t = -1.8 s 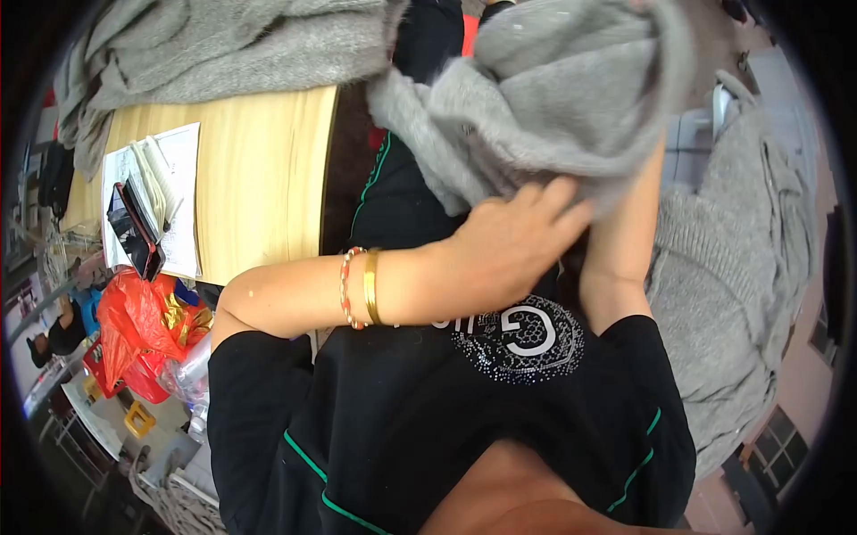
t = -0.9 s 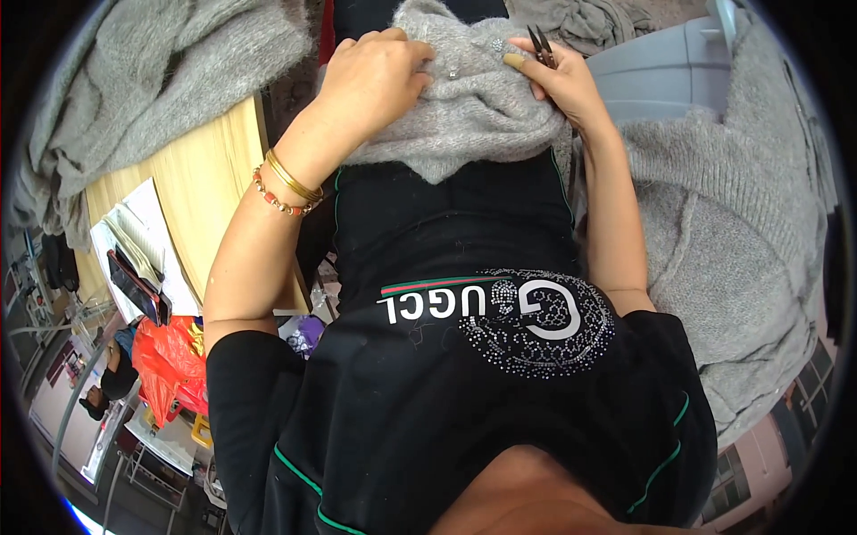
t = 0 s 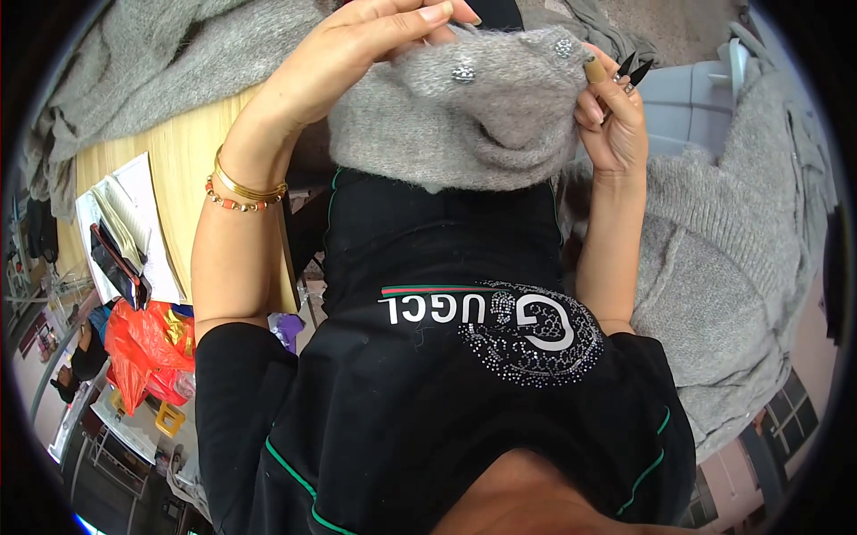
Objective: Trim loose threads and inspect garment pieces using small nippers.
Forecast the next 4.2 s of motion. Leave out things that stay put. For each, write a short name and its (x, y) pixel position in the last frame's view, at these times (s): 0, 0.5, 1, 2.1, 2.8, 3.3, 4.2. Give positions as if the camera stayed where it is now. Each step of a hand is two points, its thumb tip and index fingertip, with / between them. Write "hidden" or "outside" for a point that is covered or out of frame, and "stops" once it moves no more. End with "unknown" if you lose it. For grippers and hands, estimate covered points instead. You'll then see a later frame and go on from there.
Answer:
grey knit cardigan with jeweled buttons: (458, 114) (466, 117) (455, 125) (443, 136) (455, 133) (457, 133) (465, 124)
small black thread nippers: (629, 78) (631, 78) (546, 66) (539, 93) (528, 94) (529, 94) (642, 73)
left hand: (457, 6)/(495, 12) (471, 62)/(500, 46) (485, 37)/(485, 41) (493, 42)/(498, 41) (484, 50)/(489, 49) (485, 52)/(491, 50) (483, 55)/(509, 45)
right hand: (594, 70)/(574, 41) (602, 69)/(583, 44) (547, 73)/(528, 46) (510, 97)/(497, 55) (510, 98)/(496, 57) (509, 98)/(494, 66) (617, 67)/(606, 55)

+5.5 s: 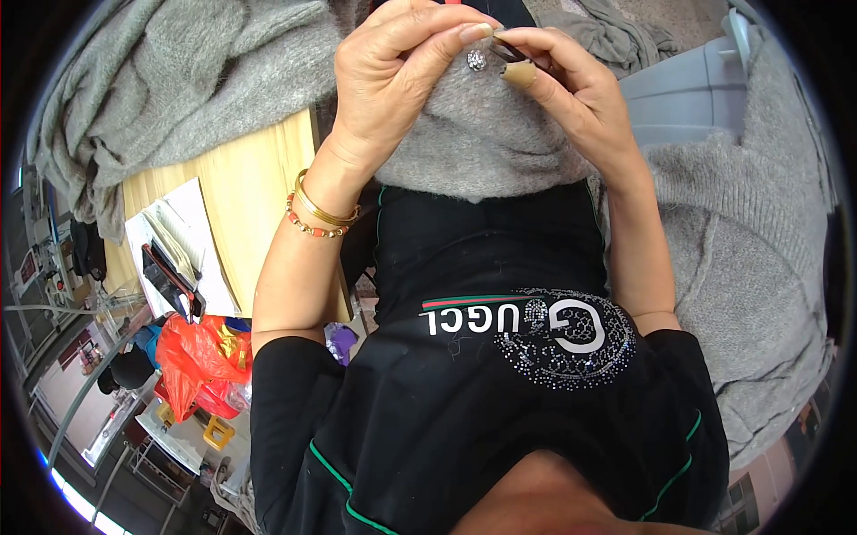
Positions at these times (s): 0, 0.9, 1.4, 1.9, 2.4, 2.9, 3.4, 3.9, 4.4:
grey knit cardigan with jeweled buttons: (479, 134) (472, 142) (462, 151) (443, 142) (482, 133) (490, 126) (486, 130) (464, 129) (464, 135)
small black thread nippers: (520, 58) (528, 78) (532, 89) (534, 85) (625, 58) (640, 68) (571, 71) (532, 69) (534, 76)
left hand: (482, 36)/(495, 23) (485, 51)/(505, 42) (500, 61)/(514, 54) outside/(476, 14) (494, 66)/(515, 40) (488, 47)/(495, 49) (489, 43)/(489, 40) (471, 35)/(486, 28) (481, 42)/(495, 37)
right hand: (516, 73)/(503, 39) (517, 92)/(499, 58) (516, 102)/(497, 70) (507, 104)/(492, 73) (599, 49)/(602, 72) (610, 59)/(609, 64) (566, 75)/(552, 39) (510, 85)/(496, 45) (513, 94)/(496, 53)

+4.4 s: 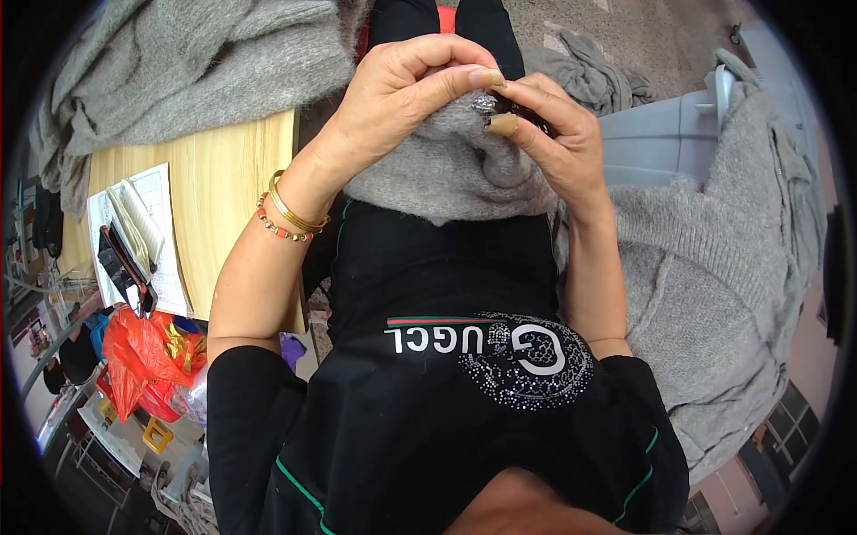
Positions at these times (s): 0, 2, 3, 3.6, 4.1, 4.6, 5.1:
grey knit cardigan with jeweled buttons: (703, 294) hidden (740, 362) (709, 263) (653, 190) (553, 193) (561, 288)
small black thread nippers: (522, 114) (778, 172) (682, 256) (702, 259) (723, 232) (390, 270) (415, 301)
right hand: (499, 128)/(490, 87) (778, 153)/(774, 108) (660, 257)/(687, 201) (677, 247)/(750, 172) (710, 212)/(727, 213) (358, 330)/(394, 308) (387, 353)/(404, 347)

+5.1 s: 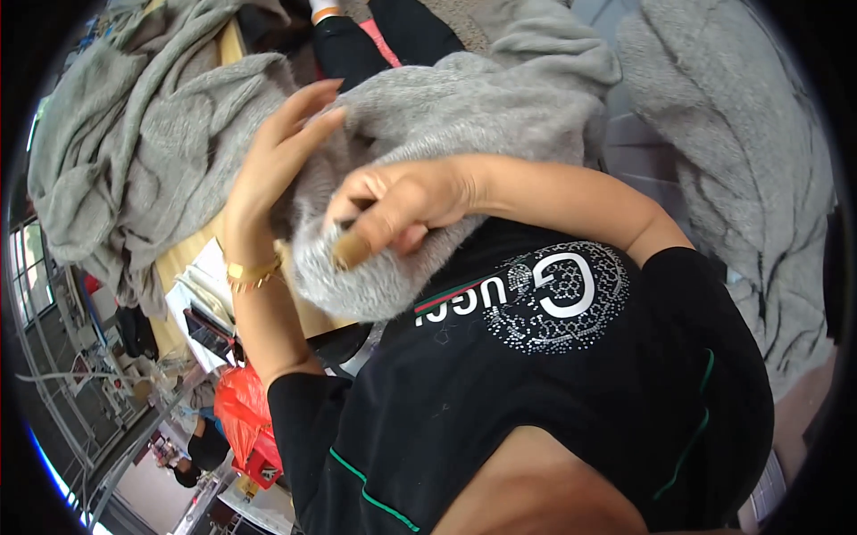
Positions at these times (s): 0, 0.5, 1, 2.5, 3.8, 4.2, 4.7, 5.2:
grey knit cardigan with jeweled buttons: (449, 140) (402, 124) (160, 147) (422, 135) (418, 131) (430, 137) (423, 129) (412, 142)
small black thread nippers: (351, 218) hidden hidden (487, 65) (454, 190) (437, 199) (422, 163) (434, 46)
left hand: (339, 113)/(338, 88) (333, 57)/(335, 48) unknown
right hand: (339, 265)/(370, 265) (470, 34)/(437, 45) unknown

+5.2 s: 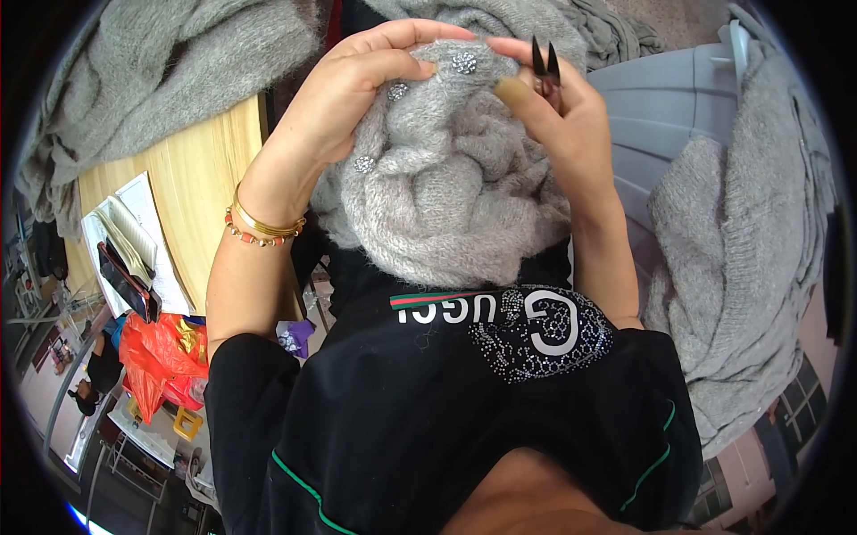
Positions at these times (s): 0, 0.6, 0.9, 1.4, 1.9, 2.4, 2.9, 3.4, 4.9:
grey knit cardigan with jeweled buttons: (455, 167) (439, 179) (435, 182) (431, 182) (442, 155) (453, 129) (488, 84) (475, 135) (457, 162)
small black thread nippers: (546, 74) (511, 62) (509, 60) (481, 70) (489, 82) (504, 90) (533, 84) (632, 58) (613, 50)
left hand: (429, 66)/(469, 41) (457, 51)/(471, 40) (454, 34)/(469, 25) (448, 33)/(460, 21) unknown
right hand: (503, 90)/(493, 54) (469, 74)/(456, 71) (477, 75)/(465, 66) (493, 81)/(478, 53) (489, 95)/(476, 67) (489, 91)/(477, 70) (490, 98)/(485, 88) (600, 55)/(600, 63) (583, 52)/(577, 56)

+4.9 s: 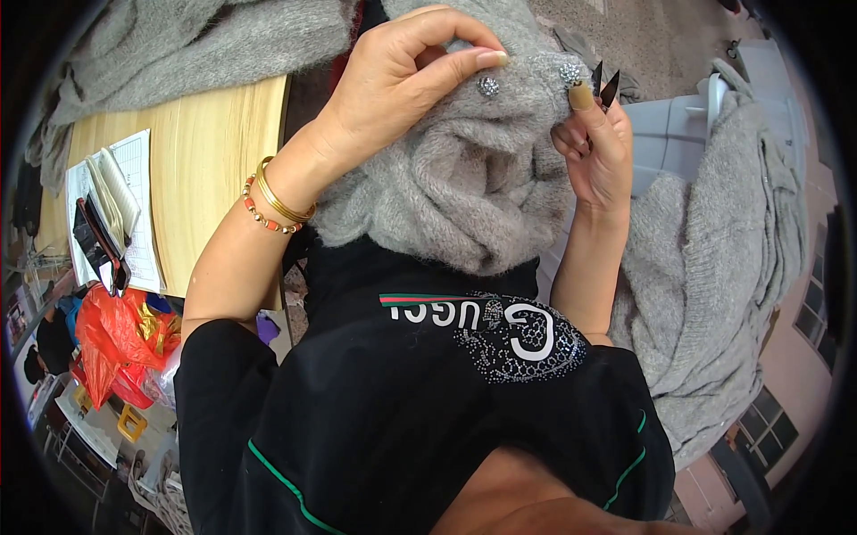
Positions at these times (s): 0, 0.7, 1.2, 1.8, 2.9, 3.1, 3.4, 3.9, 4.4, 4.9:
grey knit cardigan with jeweled buttons: (462, 167) (451, 187) (450, 192) (448, 191) (475, 173) (475, 172) (470, 174) (470, 189) (470, 194) (469, 196)
small black thread nippers: (604, 91) (522, 91) (524, 104) (519, 98) (593, 115) (597, 112) (586, 106) (546, 107) (559, 125) (562, 127)
left hand: (491, 55)/(501, 49) (509, 69)/(524, 62) (514, 78)/(529, 72) (504, 49)/(513, 56) (503, 84)/(508, 83) (494, 59)/(502, 65) (499, 62)/(506, 68) (521, 96)/(536, 90) (531, 94)/(537, 85) (531, 107)/(548, 98)
right hand: (579, 90)/(573, 93) (515, 111)/(511, 66) (510, 127)/(508, 82) (518, 116)/(510, 69) (542, 112)/(550, 99) (545, 110)/(554, 101) (546, 106)/(552, 89) (535, 123)/(533, 79) (533, 138)/(532, 92) (534, 139)/(531, 92)

